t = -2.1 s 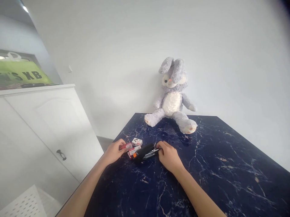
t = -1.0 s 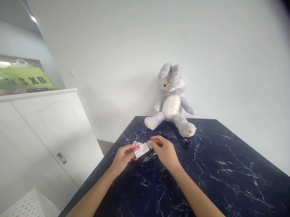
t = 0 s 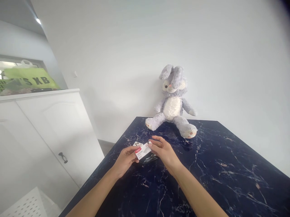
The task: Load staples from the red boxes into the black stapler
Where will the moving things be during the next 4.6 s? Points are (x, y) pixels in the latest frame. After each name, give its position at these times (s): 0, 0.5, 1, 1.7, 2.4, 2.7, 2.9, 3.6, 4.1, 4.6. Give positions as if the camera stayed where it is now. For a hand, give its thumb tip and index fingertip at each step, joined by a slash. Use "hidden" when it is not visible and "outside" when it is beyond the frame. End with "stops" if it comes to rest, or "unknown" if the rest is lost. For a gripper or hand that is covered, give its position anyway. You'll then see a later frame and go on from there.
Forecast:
red and white staple box: (143, 151) (143, 150) (142, 155) (130, 169) stops
red and white staple box: hidden hidden hidden hidden hidden hidden hidden hidden (131, 145) (158, 180)
left hand: (139, 153)/(141, 149) (138, 152)/(141, 147) (139, 159)/(142, 147) (137, 154)/(140, 153) (136, 156)/(141, 153) (134, 155)/(140, 151) (133, 152)/(135, 148) (134, 159)/(136, 149) (135, 156)/(139, 154) (133, 156)/(136, 151)
right hand: (151, 145)/(150, 138) (153, 142)/(151, 144) (147, 150)/(145, 146) (165, 149)/(163, 147) (156, 160)/(153, 143) (153, 161)/(152, 147) (154, 160)/(153, 152) (156, 156)/(156, 156) stops

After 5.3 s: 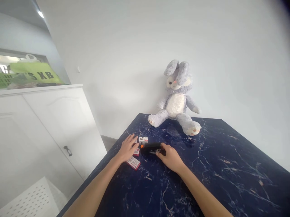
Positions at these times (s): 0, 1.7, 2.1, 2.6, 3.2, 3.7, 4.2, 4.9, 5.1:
black stapler with orange button: (151, 148) (194, 170) (192, 170) (203, 167) stops
red and white staple box: (133, 163) outside (218, 216) stops
red and white staple box: (136, 152) outside (186, 214) (188, 202) (202, 177) (183, 186) (185, 181) (178, 180) (174, 173)
left hand: (138, 143)/(139, 136) outside outside outside/(197, 207) (179, 200)/(186, 183) (178, 181)/(178, 175) (178, 180)/(176, 179) (168, 176)/(170, 179) (163, 168)/(165, 170)
right hand: (159, 152)/(159, 150) (204, 175)/(198, 167) (200, 177)/(193, 163) (202, 196)/(194, 174) (210, 175)/(205, 162) (200, 198)/(185, 188) (192, 188)/(187, 179) (187, 193)/(182, 180) (195, 190)/(188, 186)

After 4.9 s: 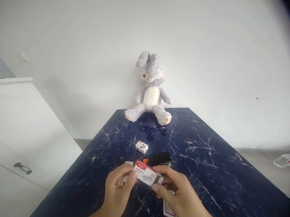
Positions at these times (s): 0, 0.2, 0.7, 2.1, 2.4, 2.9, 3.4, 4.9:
black stapler with orange button: (157, 159) (157, 159) (157, 159) (157, 159) (157, 159) (157, 159) (157, 159) (155, 167)
red and white staple box: (146, 173) (142, 168) (140, 171) (140, 168) (147, 185) (146, 193) (158, 200) (153, 189)
left hand: (136, 172)/(139, 174) (132, 165)/(135, 166) (127, 175)/(132, 174) (136, 169)/(132, 171) (150, 195)/(149, 173) (150, 216)/(144, 181) (154, 196)/(156, 173) (139, 165)/(141, 162)
right hand: (152, 184)/(151, 172) (159, 179)/(155, 176) (161, 182)/(154, 180) (161, 178)/(157, 178) (160, 177)/(154, 179) (156, 184)/(154, 189) (167, 165)/(164, 172) (168, 169)/(174, 170)

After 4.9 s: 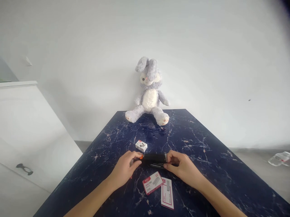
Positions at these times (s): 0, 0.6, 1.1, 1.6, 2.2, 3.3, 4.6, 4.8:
left hand: (140, 161)/(141, 159) (138, 160)/(140, 158) (137, 159)/(140, 155) (137, 159)/(140, 155) (137, 159)/(139, 154) (137, 159)/(140, 154) (137, 161)/(139, 150) (138, 161)/(139, 148)
right hand: (166, 164)/(171, 165) (173, 154)/(169, 153) (175, 151)/(168, 149) (179, 151)/(176, 148) (183, 153)/(185, 155) (168, 162)/(168, 162) (172, 168)/(167, 141) (169, 173)/(166, 142)

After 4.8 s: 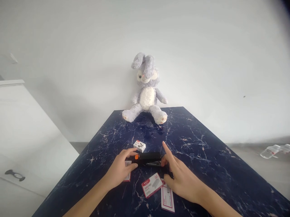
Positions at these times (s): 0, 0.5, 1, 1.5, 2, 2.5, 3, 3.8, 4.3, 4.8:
black stapler with orange button: (149, 159) (148, 159) (156, 159) (153, 159) stops
red and white staple box: (167, 197) (167, 197) (167, 197) (167, 194) (168, 191) (147, 191) (148, 188) hidden hidden hidden
red and white staple box: (152, 185) (152, 185) (153, 187) (144, 184) (143, 186) (127, 173) (142, 187) (147, 187) (144, 189) (146, 169)
red and white staple box: (128, 171) (128, 171) (128, 171) (128, 171) (128, 171) (122, 182) hidden hidden hidden hidden
left hand: (136, 163)/(137, 149) (137, 164)/(138, 151) (152, 203)/(155, 166) (149, 206)/(152, 178) (152, 210)/(153, 171) (124, 191)/(135, 160) (138, 204)/(150, 169) (147, 206)/(146, 159) (143, 208)/(149, 161) (148, 183)/(142, 151)
right hand: (169, 174)/(165, 143) (163, 174)/(162, 144) (163, 173)/(158, 148) outside/(167, 189) (179, 207)/(177, 192) (153, 207)/(144, 191) (155, 203)/(148, 182) (156, 186)/(151, 187) (153, 204)/(146, 202) (162, 168)/(159, 164)

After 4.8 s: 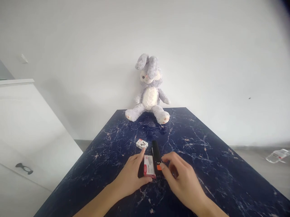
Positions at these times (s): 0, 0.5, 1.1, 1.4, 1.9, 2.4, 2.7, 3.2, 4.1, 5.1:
black stapler with orange button: (156, 156) (156, 158) (156, 158) (156, 159) (156, 159) (157, 157) (157, 158) (156, 159) (198, 140) (202, 138)
red and white staple box: (149, 166) (147, 162) (147, 165) (148, 165) (148, 164) (148, 166) (148, 166) (148, 168) (193, 152) (200, 152)
small white box with black picture: (142, 144) (142, 144) (142, 144) (142, 144) (142, 144) (146, 146) (147, 150) (148, 152) (188, 142) (193, 140)
left hand: (151, 180)/(144, 149) (148, 175)/(144, 146) (149, 182)/(146, 149) (150, 176)/(146, 147) (151, 179)/(147, 149) (145, 146)/(148, 141) (145, 149)/(150, 145) (144, 185)/(145, 142) (199, 166)/(187, 133) (204, 153)/(198, 143)
right hand: (164, 165)/(161, 162) (161, 169)/(159, 165) (159, 171)/(159, 162) (159, 171)/(159, 162) (159, 172)/(160, 162) (159, 171)/(160, 162) (160, 172)/(160, 164) (160, 171)/(160, 164) (197, 141)/(196, 141) (200, 142)/(200, 144)

